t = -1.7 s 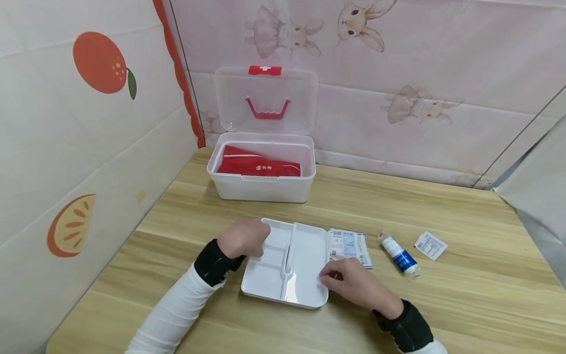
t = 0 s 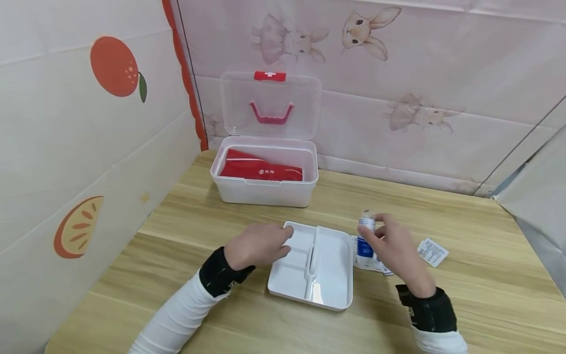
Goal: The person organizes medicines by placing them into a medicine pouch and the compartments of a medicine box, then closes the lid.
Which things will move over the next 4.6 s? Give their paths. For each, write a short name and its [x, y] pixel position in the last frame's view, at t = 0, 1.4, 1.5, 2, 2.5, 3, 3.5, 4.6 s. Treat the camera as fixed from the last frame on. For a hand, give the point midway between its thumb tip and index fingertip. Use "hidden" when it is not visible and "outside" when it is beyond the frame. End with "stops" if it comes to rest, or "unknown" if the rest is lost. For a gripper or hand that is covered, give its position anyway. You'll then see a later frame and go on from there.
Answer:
white bandage roll with blue label: [366, 239] [326, 264] stops
small square wipe sachet: [432, 253] [432, 253] [433, 253] [436, 255] [439, 257] [368, 236] hidden [302, 238]
left hand: [285, 245] [286, 255] [286, 256] [286, 256] [286, 255] [320, 241] [314, 264] [294, 231]
right hand: [361, 223] [375, 232] [398, 235] [429, 254] [435, 250] [359, 225] [310, 257] [307, 249]

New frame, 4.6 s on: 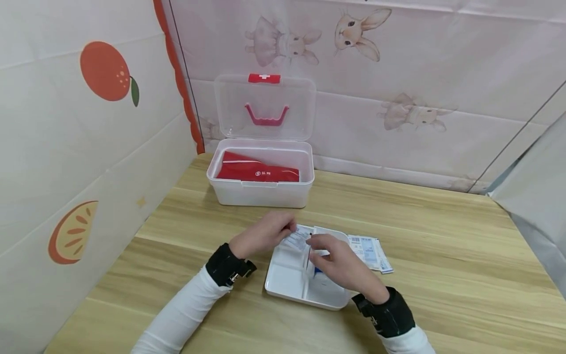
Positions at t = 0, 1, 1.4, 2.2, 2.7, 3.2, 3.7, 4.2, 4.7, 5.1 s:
narrow adhesive bandage strip: [383, 256] [383, 256] [381, 255] [378, 254] [392, 267] [400, 237] [348, 224] [314, 244] [299, 253] [299, 258]
large square gauze packet: [364, 252] [364, 252] [364, 252] [363, 252] [375, 256] [391, 270] stops
left hand: [291, 232] [289, 247] [288, 246] [288, 244] [288, 244] [292, 240] [311, 232] [303, 248] [289, 258] [291, 259]
right hand: [304, 249] [305, 254] [351, 234] [370, 251] [393, 253] [411, 232] [363, 223] [311, 246] [300, 261] [300, 264]

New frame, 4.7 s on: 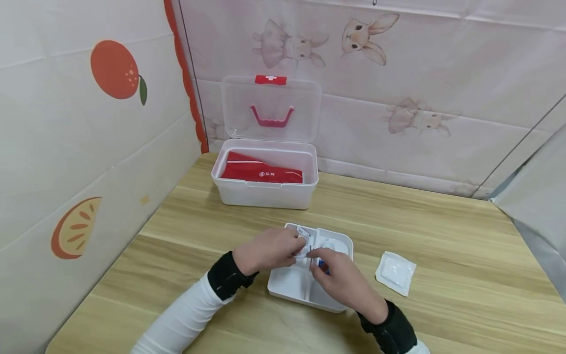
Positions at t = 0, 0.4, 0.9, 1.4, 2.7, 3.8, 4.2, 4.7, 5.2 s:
left hand: [293, 258] [295, 260] [295, 256] [294, 261] [299, 266] [295, 269] [300, 266] [295, 274] [296, 271]
right hand: [303, 262] [304, 265] [303, 267] [302, 270] [313, 262] stops

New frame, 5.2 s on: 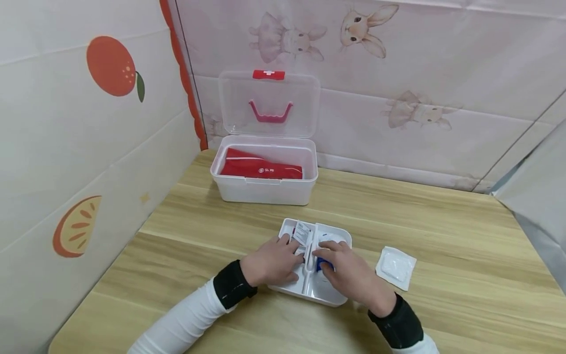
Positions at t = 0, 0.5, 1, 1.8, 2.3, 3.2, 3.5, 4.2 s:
white compartment tray: [311, 261] [312, 261] [313, 259] [324, 249] stops
narrow adhesive bandage strip: hidden [300, 256] [299, 251] [310, 244] [306, 244] hidden hidden hidden
large square gauze packet: [396, 266] [396, 266] [396, 266] [396, 266] [395, 268] [369, 238] [329, 238] [311, 229]
left hand: [296, 268] [291, 264] [300, 266] [299, 247] [289, 239] [313, 237] [324, 245] [310, 229]
right hand: [312, 260] [309, 260] [310, 258] [319, 249] [383, 243] [371, 231] [326, 244] [315, 230]

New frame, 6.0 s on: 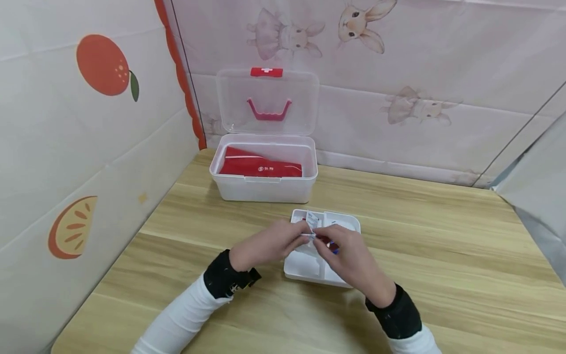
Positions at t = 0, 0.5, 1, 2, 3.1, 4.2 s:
large square gauze packet: [307, 245] [306, 251] [304, 257] [305, 261] stops
left hand: [306, 241] [302, 251] [297, 260] [291, 267] [286, 275] [289, 281]
right hand: [307, 241] [307, 256] [303, 266] [309, 272] stops

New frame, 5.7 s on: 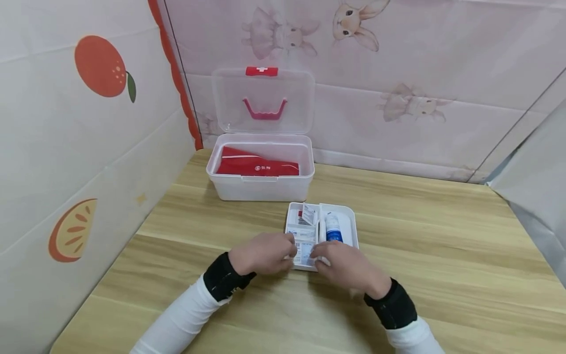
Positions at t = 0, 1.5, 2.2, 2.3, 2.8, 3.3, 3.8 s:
white compartment tray: [321, 238] [310, 232] [253, 156] [251, 150] [248, 144] [245, 151] [247, 154]
large square gauze packet: [302, 254] [219, 162] stops
left hand: [289, 261] [267, 224] [208, 155] [209, 150] [211, 143] [211, 153] [210, 160]
right hand: [310, 260] [345, 238] [283, 161] [280, 156] [275, 145] [269, 159] [270, 164]

